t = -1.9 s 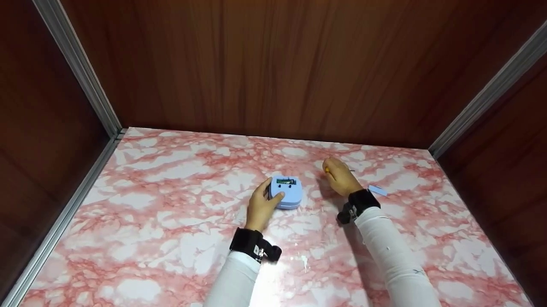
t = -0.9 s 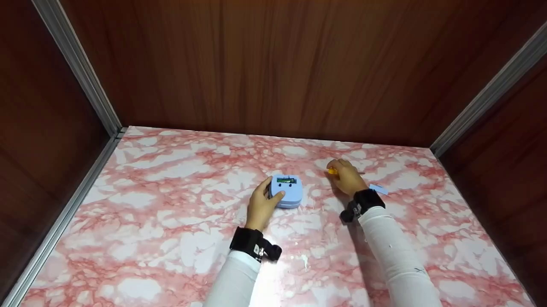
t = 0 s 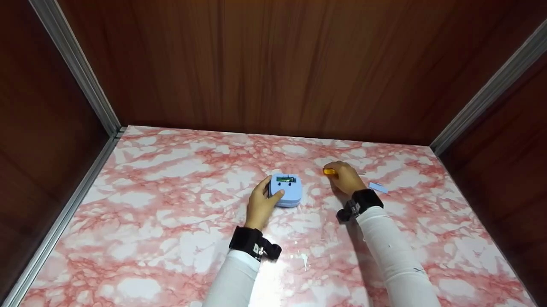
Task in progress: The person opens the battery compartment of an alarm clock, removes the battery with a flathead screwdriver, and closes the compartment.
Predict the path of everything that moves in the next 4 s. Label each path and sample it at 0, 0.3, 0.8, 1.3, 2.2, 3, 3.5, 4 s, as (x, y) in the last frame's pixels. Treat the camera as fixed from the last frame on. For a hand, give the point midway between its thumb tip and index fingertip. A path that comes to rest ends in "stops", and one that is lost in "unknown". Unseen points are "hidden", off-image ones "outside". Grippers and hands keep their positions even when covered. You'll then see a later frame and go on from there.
left hand: (281, 179) (281, 179) (281, 180) (281, 180) (281, 182) (286, 186) stops
right hand: (329, 169) (330, 168) (316, 171) (299, 186) (300, 186) (303, 186) stops

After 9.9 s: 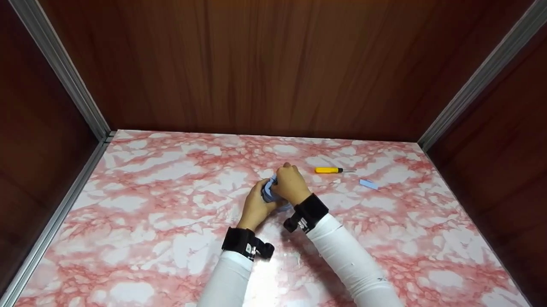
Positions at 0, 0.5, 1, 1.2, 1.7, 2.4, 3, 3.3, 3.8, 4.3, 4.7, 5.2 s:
green and black battery: (276, 182) (275, 181) (279, 175) (287, 173) (311, 167) (352, 160) (365, 166) stops
right hand: (282, 181) (281, 182) (280, 174) (286, 171) (311, 164) (355, 157) (368, 165) (369, 168) (368, 169) (367, 166) (366, 166) (370, 169)

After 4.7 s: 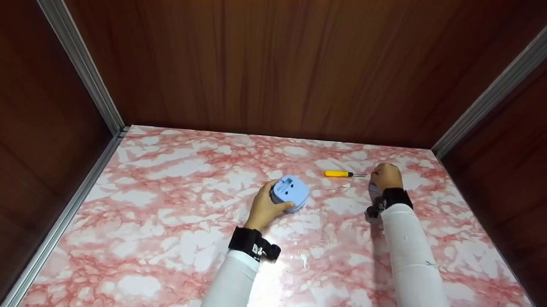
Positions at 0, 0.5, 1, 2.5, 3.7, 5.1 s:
right hand: (378, 171) (382, 175) (372, 168) (302, 189) (303, 195) (369, 180)

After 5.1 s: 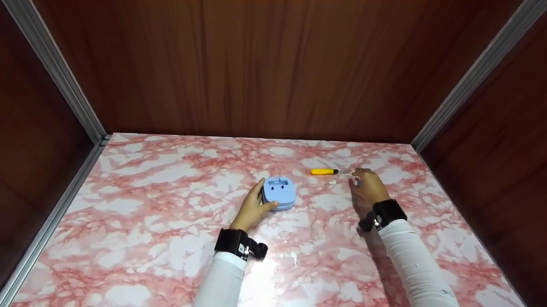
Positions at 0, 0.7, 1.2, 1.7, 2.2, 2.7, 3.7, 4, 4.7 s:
light blue battery cover: hidden (361, 184) (355, 186) (345, 184) (329, 181) (315, 177) (293, 173) (285, 175) (275, 180)
right hand: (353, 176) (362, 183) (361, 181) (351, 180) (331, 175) (321, 171) (299, 168) (291, 170) (281, 175)

